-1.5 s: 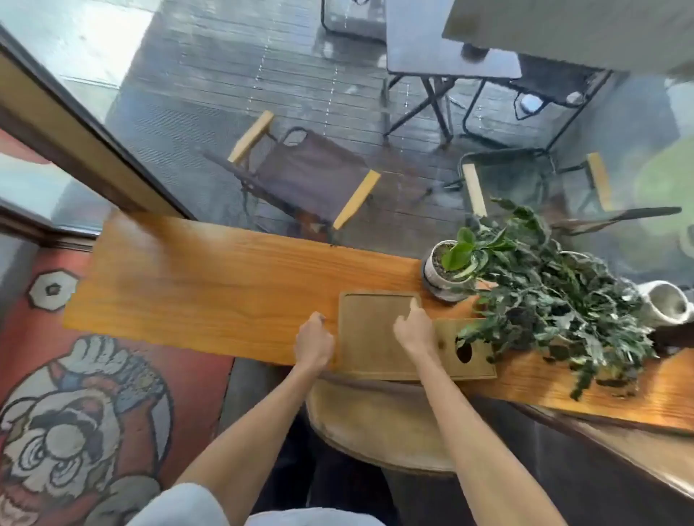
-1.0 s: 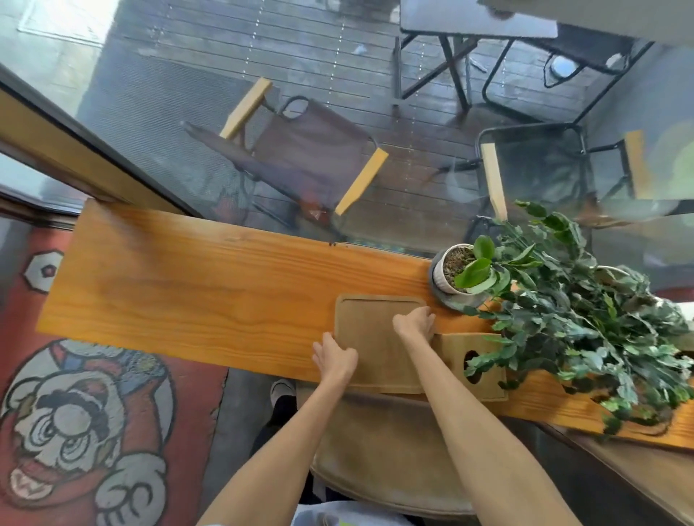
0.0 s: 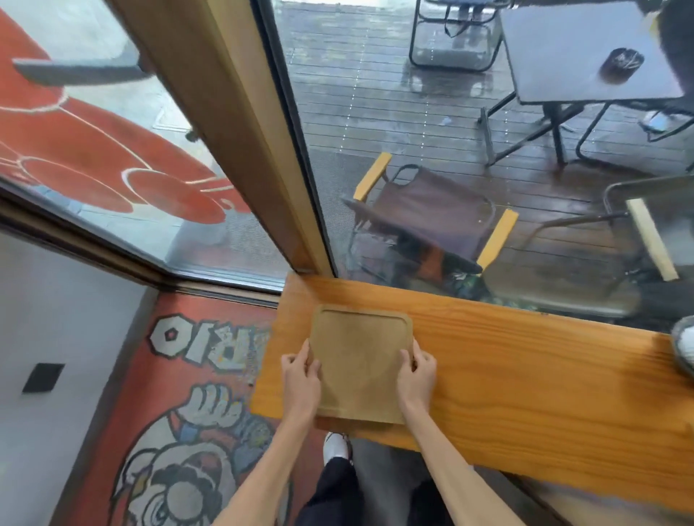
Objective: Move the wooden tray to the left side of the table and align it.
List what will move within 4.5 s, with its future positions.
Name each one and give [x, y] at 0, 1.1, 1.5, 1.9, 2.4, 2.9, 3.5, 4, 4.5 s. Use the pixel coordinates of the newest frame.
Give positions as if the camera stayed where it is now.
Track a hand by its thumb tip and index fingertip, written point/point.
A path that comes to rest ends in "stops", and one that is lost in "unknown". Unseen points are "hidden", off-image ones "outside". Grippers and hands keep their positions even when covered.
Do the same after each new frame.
square wooden tray: [361, 363] [371, 329] stops
left hand: [315, 361]/[305, 340] [341, 367]/[333, 330] [336, 375]/[333, 340] [336, 374]/[331, 342] [335, 373]/[327, 341] [337, 377]/[331, 343] [338, 376]/[331, 343] [338, 378]/[331, 345] [334, 376]/[333, 338]
right hand: [406, 351]/[416, 341] [391, 362]/[413, 330] [386, 382]/[410, 350] [386, 382]/[409, 350] [387, 381]/[409, 350] [387, 384]/[410, 353] [387, 381]/[409, 353] [386, 385]/[407, 355] [392, 389]/[405, 352]

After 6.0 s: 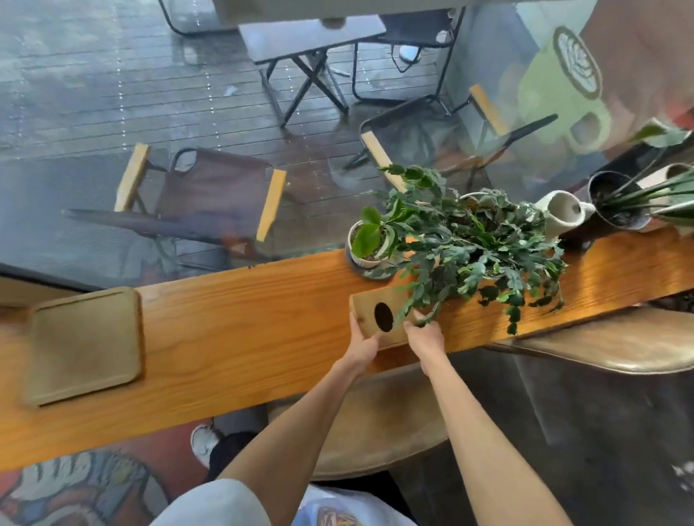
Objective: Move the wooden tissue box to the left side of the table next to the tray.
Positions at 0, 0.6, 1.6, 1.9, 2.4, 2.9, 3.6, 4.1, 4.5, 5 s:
wooden tissue box: [383, 317] [58, 407] outside outside outside outside outside outside outside outside
left hand: [386, 333]/[350, 315] [73, 409]/[42, 392] outside outside outside outside outside outside outside outside
right hand: [407, 322]/[416, 322] [126, 376]/[137, 357] outside outside outside/[1, 409] outside/[14, 430] outside/[20, 431] [21, 507]/[40, 450] [25, 503]/[43, 451] [34, 502]/[49, 450]

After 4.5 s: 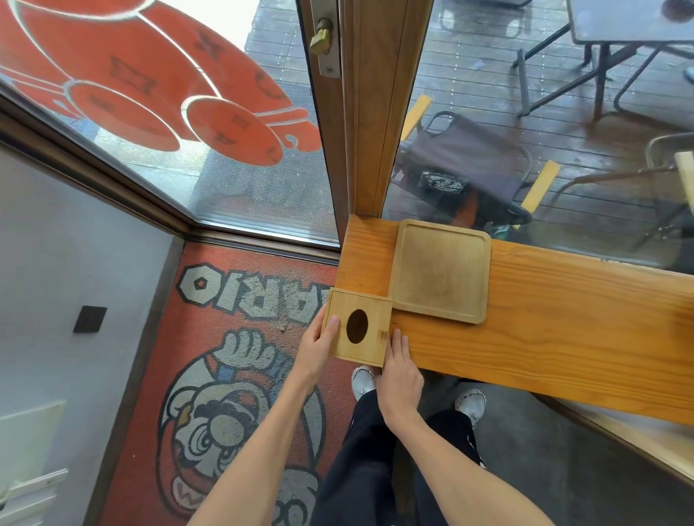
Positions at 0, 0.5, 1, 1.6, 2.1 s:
left hand: [340, 316]/[330, 303] [338, 314]/[327, 301] [338, 313]/[327, 301] [324, 298]/[332, 299] [337, 306]/[335, 300]
right hand: [369, 388]/[385, 350] [372, 391]/[385, 352] [375, 392]/[386, 353] [389, 336]/[404, 323] [374, 325]/[375, 319]

